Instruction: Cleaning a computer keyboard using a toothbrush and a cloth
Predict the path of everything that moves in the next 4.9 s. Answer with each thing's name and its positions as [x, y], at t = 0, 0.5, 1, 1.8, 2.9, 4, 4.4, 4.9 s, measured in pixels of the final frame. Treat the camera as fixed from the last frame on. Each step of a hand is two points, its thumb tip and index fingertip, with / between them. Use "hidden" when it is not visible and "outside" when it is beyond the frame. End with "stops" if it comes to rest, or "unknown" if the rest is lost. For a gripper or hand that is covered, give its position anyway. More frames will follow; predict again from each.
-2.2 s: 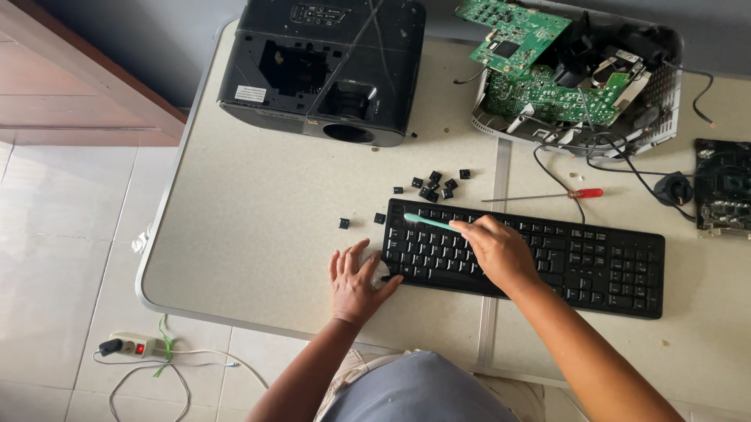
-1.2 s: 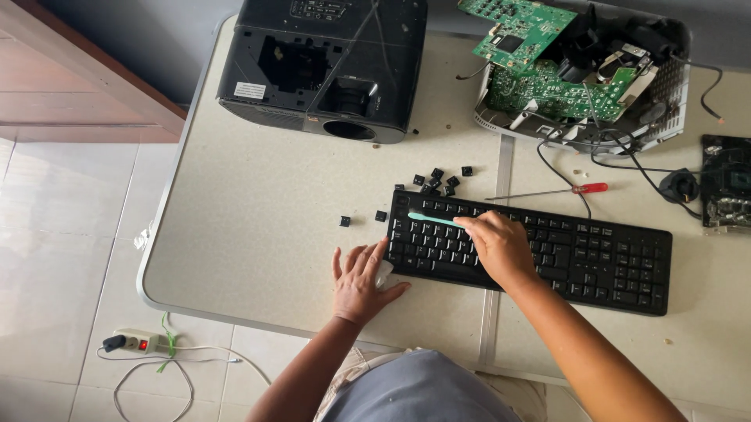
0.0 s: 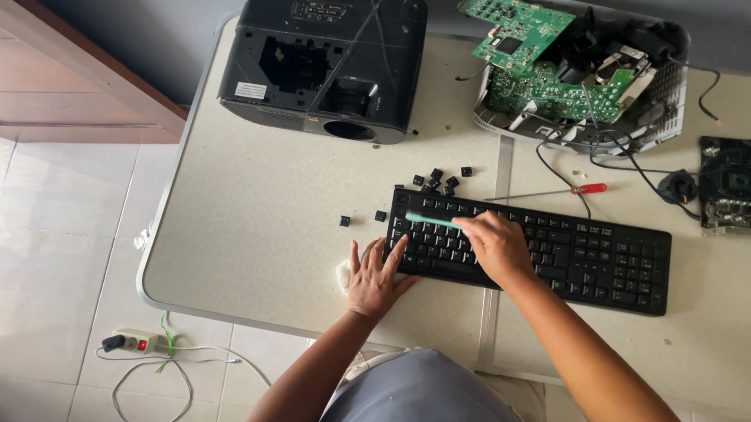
mint green toothbrush: [439, 222] [446, 216] [449, 207] [461, 225] [464, 216] [457, 222] [451, 218] [441, 214]
right hand: [472, 225]/[458, 216] [473, 227]/[462, 218] [475, 224]/[462, 214] [494, 232]/[482, 223] [494, 228]/[481, 219] [486, 230]/[473, 221] [478, 228]/[467, 220] [468, 228]/[456, 220]

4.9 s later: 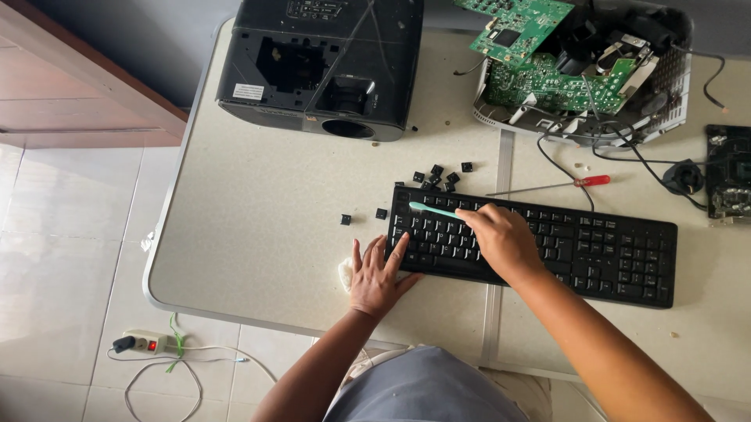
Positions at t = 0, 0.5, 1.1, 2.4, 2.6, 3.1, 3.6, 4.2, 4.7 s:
mint green toothbrush: [442, 212] [462, 198] [443, 210] [441, 194] [442, 210] [451, 216] [461, 217] [474, 201] [474, 209]
right hand: [469, 226]/[457, 218] [490, 225]/[476, 204] [479, 224]/[460, 214] [478, 211]/[459, 201] [485, 220]/[463, 213] [492, 224]/[471, 217] [500, 226]/[480, 219] [504, 225]/[491, 211] [513, 224]/[494, 213]

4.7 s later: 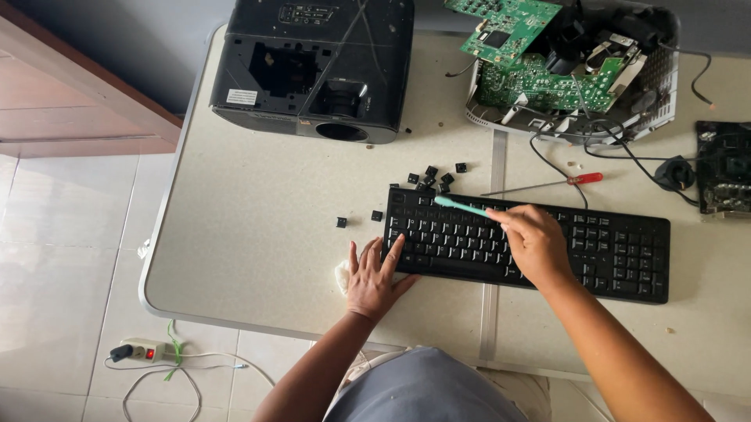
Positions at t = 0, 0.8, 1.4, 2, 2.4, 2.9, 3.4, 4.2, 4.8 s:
mint green toothbrush: [468, 209] [476, 208] [466, 219] [475, 218] [492, 207] [476, 224] [487, 224] [468, 208] [433, 215]
right hand: [507, 222]/[488, 212] [504, 226]/[492, 211] [503, 234]/[485, 226] [513, 231]/[496, 221] [518, 234]/[508, 215] [508, 232]/[494, 224] [520, 234]/[509, 224] [505, 220]/[492, 210] [473, 220]/[450, 212]

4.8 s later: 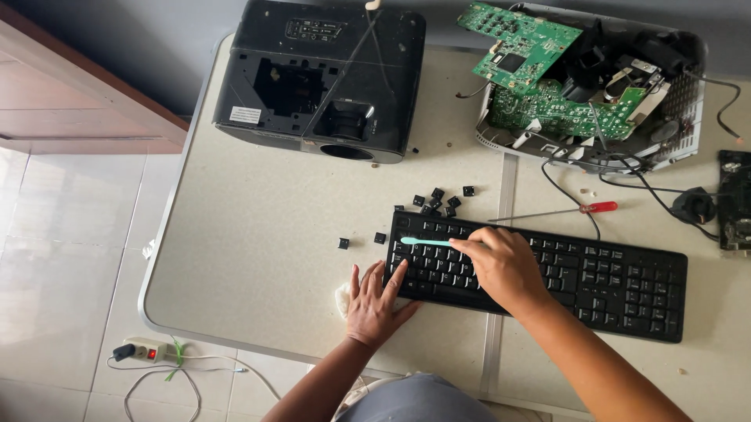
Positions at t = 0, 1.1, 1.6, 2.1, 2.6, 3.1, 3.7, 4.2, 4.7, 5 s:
mint green toothbrush: [437, 243] [485, 250] [479, 248] [526, 248] [460, 243] [485, 247] [493, 242] [528, 247] [542, 258] [529, 256]
right hand: [477, 250]/[454, 242] [525, 260]/[511, 255] [523, 257]/[501, 247] [573, 261]/[553, 251] [502, 262]/[482, 250] [530, 266]/[511, 257] [543, 253]/[517, 241] [574, 255]/[553, 244] [583, 279]/[568, 262] [571, 267]/[556, 257]

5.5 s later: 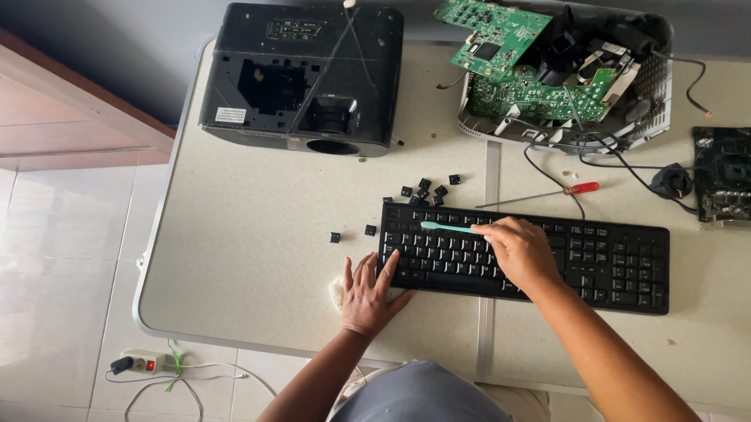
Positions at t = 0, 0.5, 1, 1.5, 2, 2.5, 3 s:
mint green toothbrush: [455, 229] [499, 233] [470, 239] [467, 237] [464, 236] [460, 234] [454, 233]
right hand: [488, 235]/[475, 229] [541, 240]/[524, 234] [504, 252]/[490, 243] [500, 246]/[487, 237] [498, 247]/[485, 237] [491, 241]/[477, 235] [488, 244]/[473, 236]

